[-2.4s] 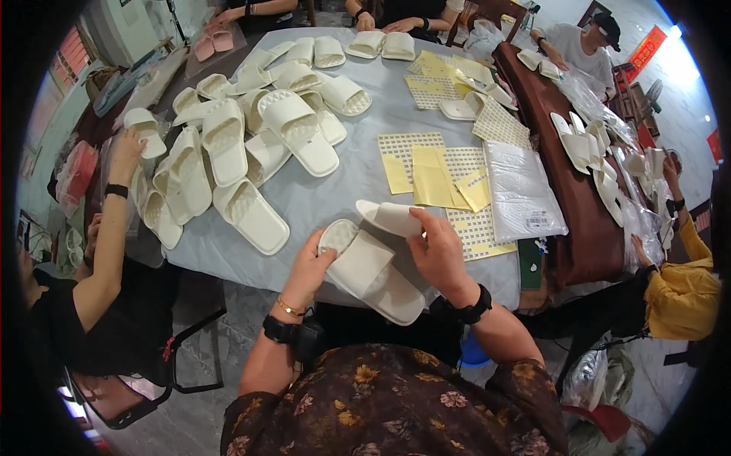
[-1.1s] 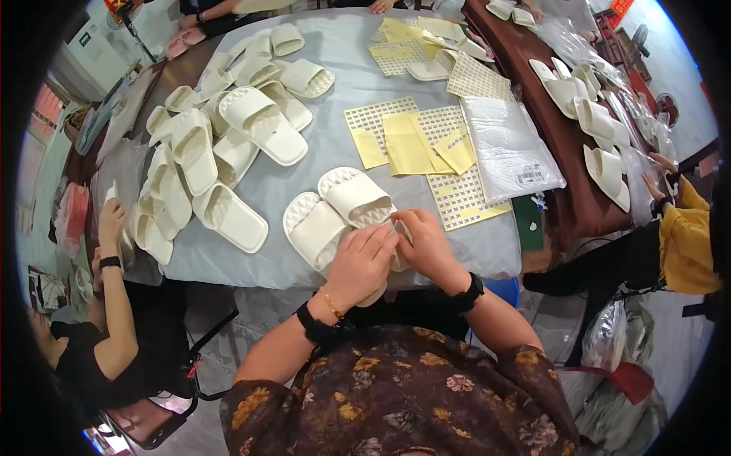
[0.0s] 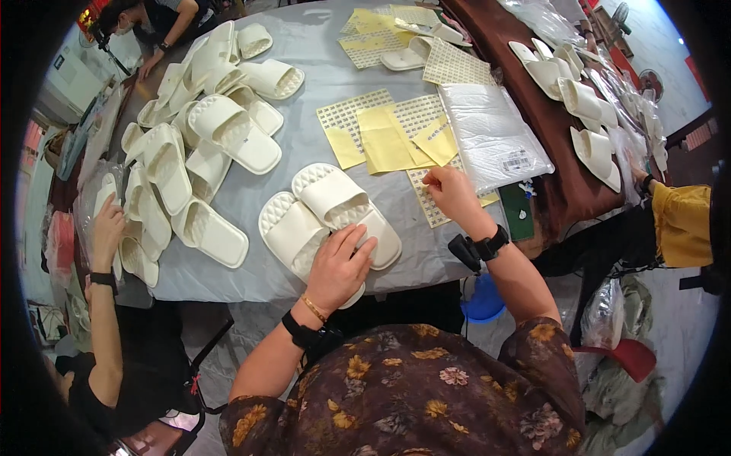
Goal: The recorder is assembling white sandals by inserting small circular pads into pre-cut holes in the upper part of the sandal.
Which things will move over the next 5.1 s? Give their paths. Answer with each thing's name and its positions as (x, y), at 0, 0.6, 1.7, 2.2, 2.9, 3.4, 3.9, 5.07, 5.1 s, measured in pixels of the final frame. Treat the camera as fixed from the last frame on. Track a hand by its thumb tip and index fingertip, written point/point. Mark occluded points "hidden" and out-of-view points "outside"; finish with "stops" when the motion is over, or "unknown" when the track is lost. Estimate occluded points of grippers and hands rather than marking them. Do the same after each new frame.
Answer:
white slide sandal, left foot: (304, 244) (304, 244) (304, 244) (304, 244) (304, 244) (306, 246) (274, 238) hidden hidden
white slide sandal, right foot: (345, 212) (345, 212) (345, 212) (345, 212) (345, 212) (345, 212) (327, 218) hidden hidden
left hand: (366, 261)/(374, 241) (367, 262)/(374, 241) (368, 261)/(374, 240) (371, 262)/(367, 242) (369, 261)/(367, 241) (347, 270)/(336, 252) (345, 236)/(307, 207) (265, 256)/(252, 232) (264, 257)/(252, 233)
right hand: (431, 185)/(429, 182) (434, 192)/(432, 190) (432, 190)/(432, 188) (383, 235)/(383, 231) (381, 225)/(379, 207) (415, 217)/(414, 207) (415, 226)/(412, 219) (554, 83)/(545, 93) (558, 85)/(550, 93)

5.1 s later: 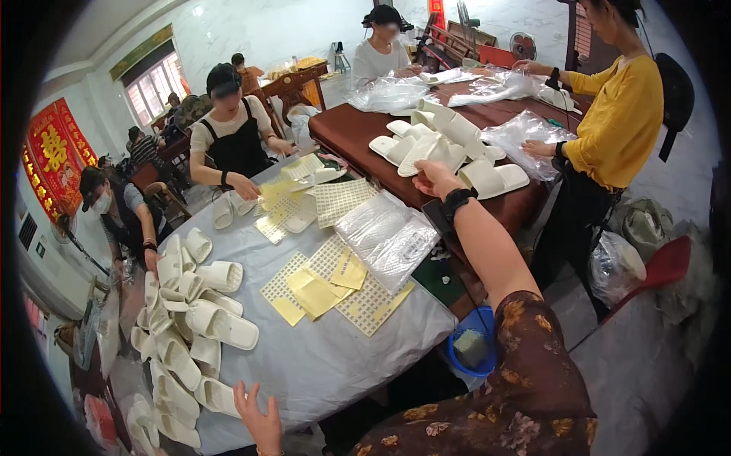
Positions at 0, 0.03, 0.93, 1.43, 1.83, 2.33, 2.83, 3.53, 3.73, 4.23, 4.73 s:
white slide sandal, left foot: (425, 153) (428, 150) (295, 300) (241, 352) (224, 338) (217, 346) (241, 358) (278, 370) (279, 380) stops
white slide sandal, right foot: (445, 157) (450, 155) (317, 355) (289, 325) (287, 363) (308, 376) (315, 328) (311, 346) stops
left hand: (269, 400)/(253, 386) (269, 400)/(254, 386) (295, 370)/(251, 352) (240, 369)/(206, 349) (236, 374)/(203, 352) (227, 374)/(205, 355) (233, 375)/(226, 362) (313, 378)/(285, 365) (346, 380)/(335, 361) (352, 375)/(338, 357) (355, 375)/(339, 357)
right hand: (412, 157)/(414, 169) (416, 155)/(417, 165) (370, 276)/(356, 280) (314, 313)/(305, 305) (329, 365)/(314, 337) (338, 405)/(317, 386) (331, 340)/(326, 331) (326, 341)/(324, 327) (331, 344)/(325, 325) (353, 316)/(350, 306) (363, 296)/(359, 286)

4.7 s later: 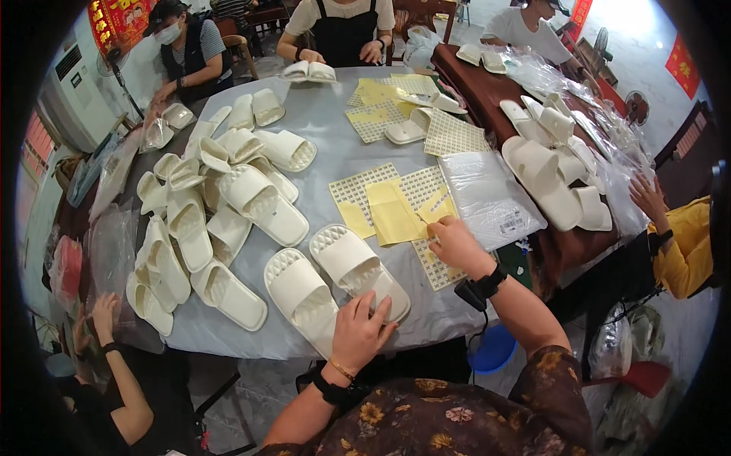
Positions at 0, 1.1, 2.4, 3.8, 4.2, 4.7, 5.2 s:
right hand: (432, 244)/(432, 232) (435, 201)/(432, 199) (428, 214)/(429, 209) (430, 208)/(429, 205) stops

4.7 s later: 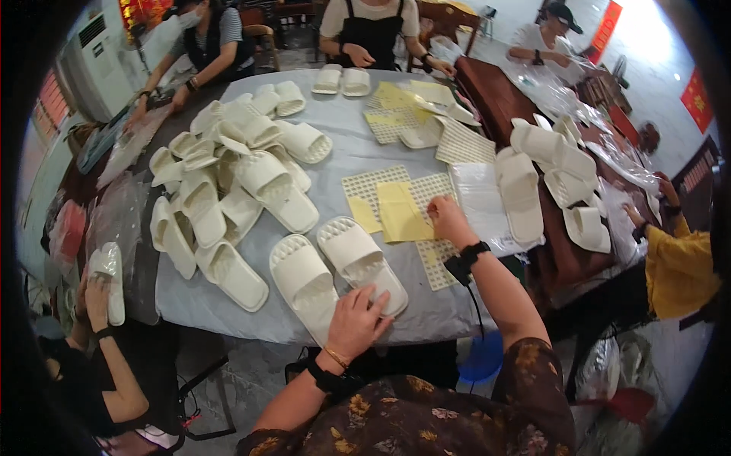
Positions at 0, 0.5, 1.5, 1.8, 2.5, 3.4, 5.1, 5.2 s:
right hand: (434, 211)/(433, 210) (436, 216)/(434, 212) (435, 215)/(434, 214) (436, 215)/(435, 213) (437, 214)/(434, 211) (428, 219)/(427, 215) (410, 266)/(409, 259) (408, 274)/(406, 268)

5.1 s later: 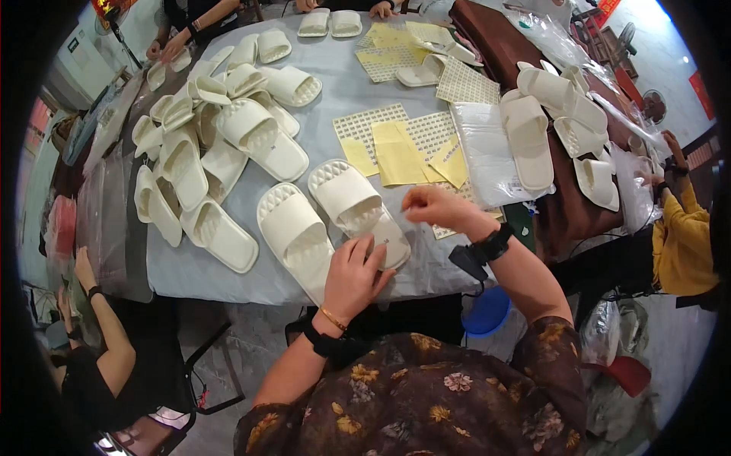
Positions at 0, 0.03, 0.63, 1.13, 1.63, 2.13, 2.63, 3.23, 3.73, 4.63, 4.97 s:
white slide sandal, right foot: (358, 212) (358, 212) (358, 212) (358, 212) (358, 212) (347, 232) hidden hidden hidden hidden hidden
white slide sandal, left foot: hidden hidden hidden hidden hidden hidden hidden hidden (613, 159) (320, 244) (312, 247)
white slide sandal, right foot: (597, 182) (597, 182) (597, 182) (597, 182) (597, 182) (597, 182) (597, 182) (591, 188) (651, 133) (391, 203) (389, 211)
left hand: (389, 272)/(382, 246) (390, 271)/(383, 246) (390, 272)/(383, 247) (392, 271)/(387, 241) (353, 258)/(336, 235) (356, 248)/(327, 233) (204, 147)/(189, 123) (312, 263)/(305, 239) (337, 274)/(330, 248) (299, 253)/(267, 233) (297, 255)/(262, 227)
right hand: (410, 209)/(408, 202) (407, 218)/(405, 211) (394, 246)/(389, 243) (408, 237)/(403, 226) (423, 240)/(418, 233) (432, 237)/(426, 233) (477, 211)/(473, 202) (601, 176)/(600, 180) (670, 165)/(663, 148) (438, 225)/(441, 181) (434, 228)/(440, 204)

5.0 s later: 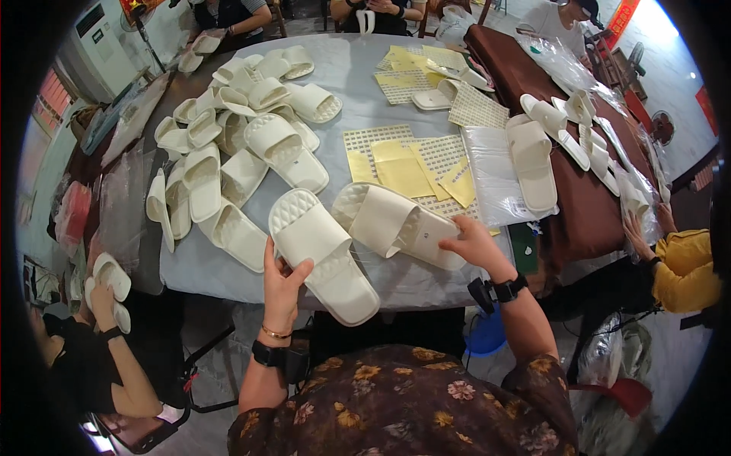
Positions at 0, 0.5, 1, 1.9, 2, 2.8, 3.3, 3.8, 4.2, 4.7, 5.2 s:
white slide sandal, right foot: (397, 226) (373, 230) stops
left hand: (308, 261)/(276, 233) (319, 262)/(300, 235) (383, 284)/(386, 258) (386, 283)/(386, 257) (386, 283)/(386, 258) (388, 284)/(388, 259) (385, 285)/(386, 258) (384, 284)/(384, 259) (385, 285)/(385, 258) (385, 284)/(385, 257) (387, 283)/(386, 251)
right hand: (439, 244)/(445, 221) (408, 261)/(416, 241) (412, 267)/(416, 243) (453, 214)/(457, 202) (453, 214)/(457, 203) (418, 220)/(415, 199) (424, 210)/(420, 190) (510, 204)/(507, 188) (459, 219)/(455, 203) (458, 236)/(456, 229) (429, 220)/(428, 213)

